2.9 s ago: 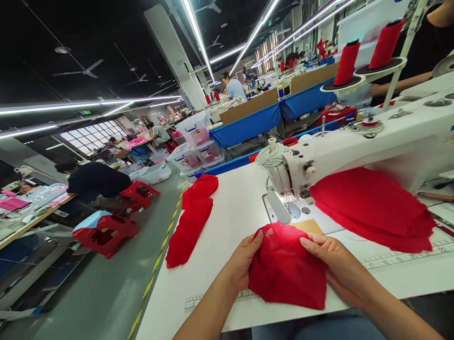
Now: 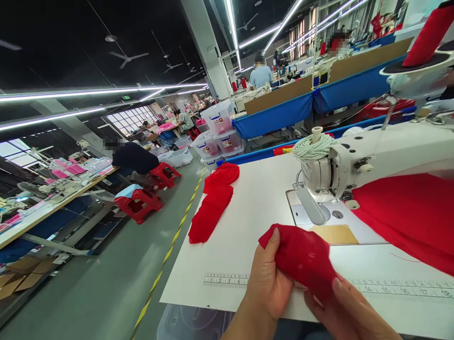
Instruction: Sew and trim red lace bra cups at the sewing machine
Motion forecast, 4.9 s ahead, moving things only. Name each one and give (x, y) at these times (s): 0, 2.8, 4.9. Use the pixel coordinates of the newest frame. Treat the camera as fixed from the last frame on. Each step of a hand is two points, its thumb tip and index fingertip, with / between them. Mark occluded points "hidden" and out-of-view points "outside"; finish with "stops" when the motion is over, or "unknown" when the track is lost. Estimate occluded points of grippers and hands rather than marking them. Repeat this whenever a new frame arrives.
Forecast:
red lace bra cup: (302, 257) (312, 269) hidden
left hand: (278, 225)/(284, 230) (302, 250)/(302, 242) unknown
right hand: (334, 276)/(309, 272) (351, 243)/(334, 235) unknown

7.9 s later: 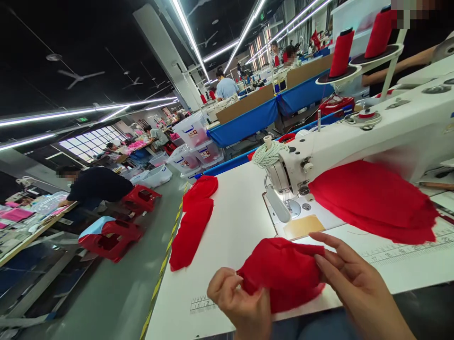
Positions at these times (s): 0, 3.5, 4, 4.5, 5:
oval pile of red lace cups: (191, 234) (179, 229) (210, 246) (204, 248) (204, 248)
red lace bra cup: hidden hidden hidden (207, 223) (302, 288)
left hand: (263, 273)/(252, 284) (183, 220)/(174, 197) (204, 229)/(205, 225) (209, 247)/(217, 255) (295, 277)/(288, 259)

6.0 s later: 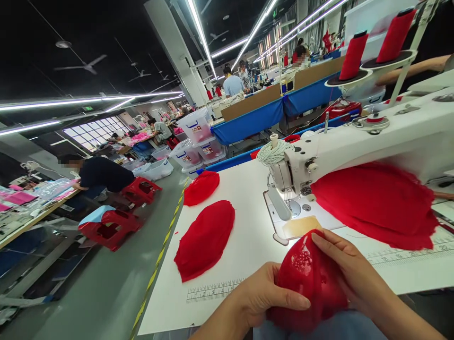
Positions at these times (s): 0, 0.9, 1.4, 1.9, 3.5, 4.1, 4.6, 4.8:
red lace bra cup: (309, 281) (314, 285) (299, 274) (283, 251) (308, 262) (288, 268) (298, 260) (300, 266)
left hand: (310, 305)/(312, 290) outside (280, 246)/(288, 248) (260, 226)/(270, 225) (293, 249)/(306, 263) (282, 229)/(289, 240) (281, 224)/(284, 239) (287, 225)/(299, 238)
right hand: (312, 237)/(311, 240) (304, 226)/(317, 243) (305, 227)/(308, 227) (315, 256)/(323, 275) (355, 252)/(335, 242) (317, 233)/(310, 221) unknown

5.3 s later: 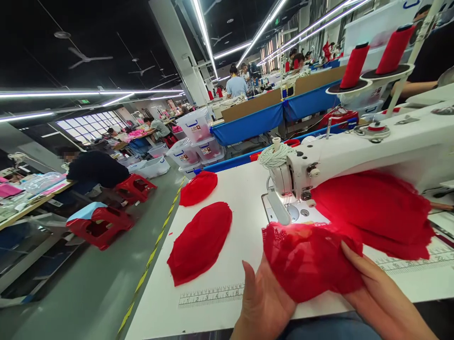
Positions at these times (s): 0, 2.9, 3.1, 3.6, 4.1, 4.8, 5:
red lace bra cup: (311, 262) hidden (245, 246) stops
red lace bra cup: hidden (240, 260) (278, 285) (320, 282) (327, 285) (316, 284) (324, 285)
left hand: (251, 257)/(288, 242) (223, 227)/(229, 235) (257, 244)/(268, 253) (289, 252)/(284, 258) (306, 246)/(302, 263) (290, 229)/(290, 240) (307, 244)/(314, 248)
right hand: (338, 239)/(324, 232) (287, 279)/(279, 245) (290, 263)/(278, 252) (312, 251)/(305, 247) (319, 249)/(310, 249) (313, 258)/(307, 269) (313, 252)/(305, 256)

